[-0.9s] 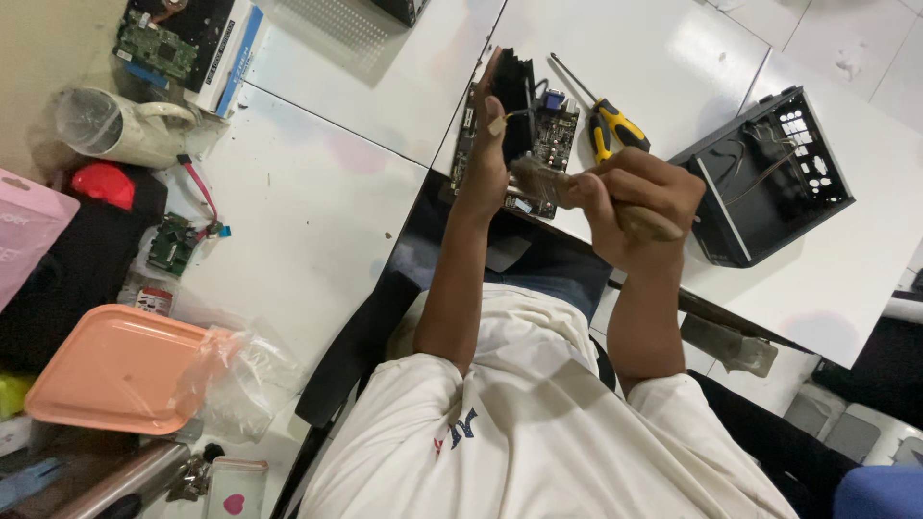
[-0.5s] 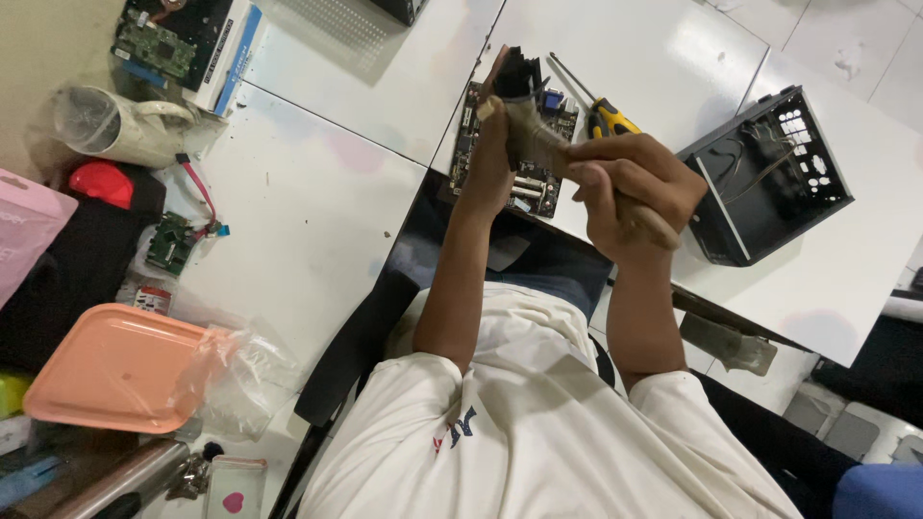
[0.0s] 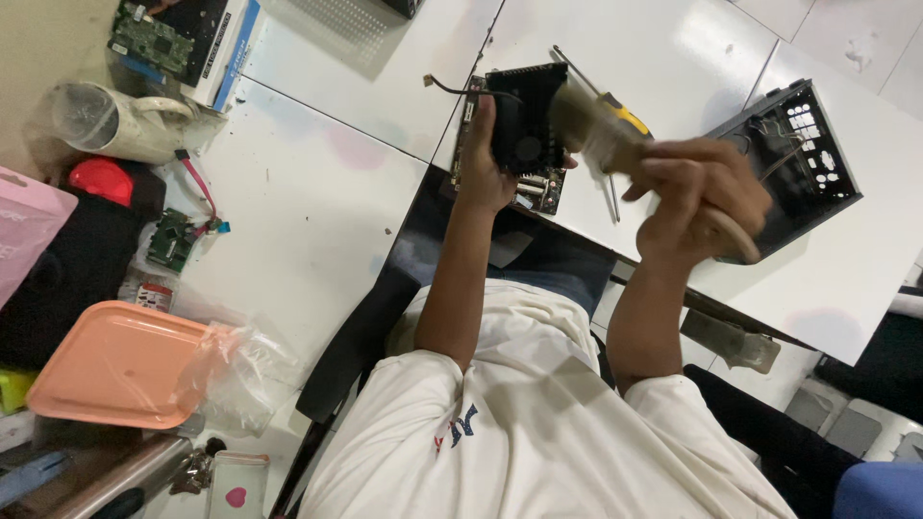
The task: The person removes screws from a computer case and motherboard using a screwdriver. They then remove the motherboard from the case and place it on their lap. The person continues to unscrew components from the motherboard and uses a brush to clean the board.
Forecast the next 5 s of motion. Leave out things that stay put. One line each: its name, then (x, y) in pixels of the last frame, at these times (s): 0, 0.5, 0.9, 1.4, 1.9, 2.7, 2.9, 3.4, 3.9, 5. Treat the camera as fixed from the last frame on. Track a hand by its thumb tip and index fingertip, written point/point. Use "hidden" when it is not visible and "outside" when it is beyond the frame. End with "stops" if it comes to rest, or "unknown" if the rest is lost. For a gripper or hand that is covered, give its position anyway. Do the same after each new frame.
black heatsink cooling fan: (525, 118) (551, 135) (543, 153) (543, 131) (521, 113) (502, 104) (503, 103) (475, 95) (477, 99) (508, 112)
wooden-handled paintbrush: (642, 161) (681, 183) (656, 185) (646, 186) (653, 178) (582, 219) (626, 198) (592, 187) (562, 174) (590, 214)
left hand: (484, 99)/(546, 103) (574, 159)/(575, 97) (572, 150)/(582, 103) (571, 164)/(568, 112) (551, 153)/(560, 105) (519, 110)/(520, 58) (486, 98)/(509, 47) (421, 95)/(457, 41) (442, 90)/(464, 47) (462, 88)/(522, 46)
right hand: (682, 162)/(649, 175) (759, 210)/(712, 209) (725, 163)/(693, 195) (662, 166)/(649, 196) (681, 179)/(654, 187) (600, 196)/(589, 221) (657, 195)/(638, 203) (607, 200)/(605, 209) (563, 202)/(566, 206) (614, 205)/(602, 219)

